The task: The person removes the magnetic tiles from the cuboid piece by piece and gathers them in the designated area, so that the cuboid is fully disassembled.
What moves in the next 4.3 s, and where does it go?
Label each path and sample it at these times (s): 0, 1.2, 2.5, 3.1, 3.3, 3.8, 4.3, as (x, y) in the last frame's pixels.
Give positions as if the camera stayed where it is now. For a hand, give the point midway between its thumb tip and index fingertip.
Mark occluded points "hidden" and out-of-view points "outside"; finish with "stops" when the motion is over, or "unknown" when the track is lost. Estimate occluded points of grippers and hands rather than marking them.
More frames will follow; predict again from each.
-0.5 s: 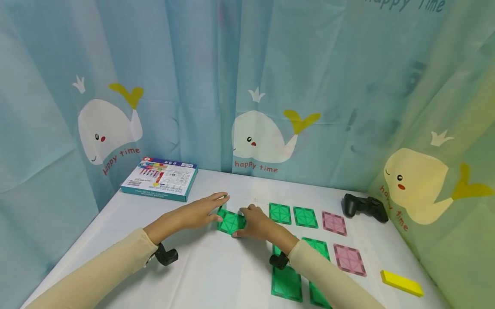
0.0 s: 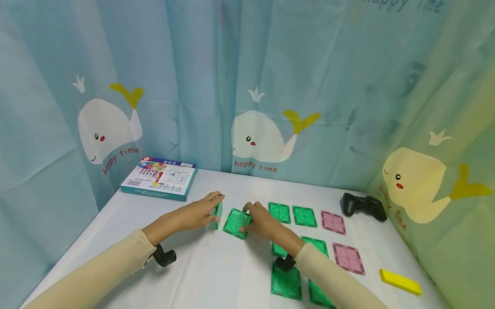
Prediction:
green square magnetic tile: (237, 223) (342, 266) (359, 294) (363, 291) stops
green square magnetic tile: (218, 215) (218, 214) (218, 214) (219, 215) (218, 215) (221, 212) (229, 218)
left hand: (231, 207) (230, 207) (231, 207) (233, 208) (234, 208) (234, 209) (229, 217)
right hand: (250, 222) (354, 256) (364, 279) (268, 228) (245, 221) (228, 214) (242, 222)

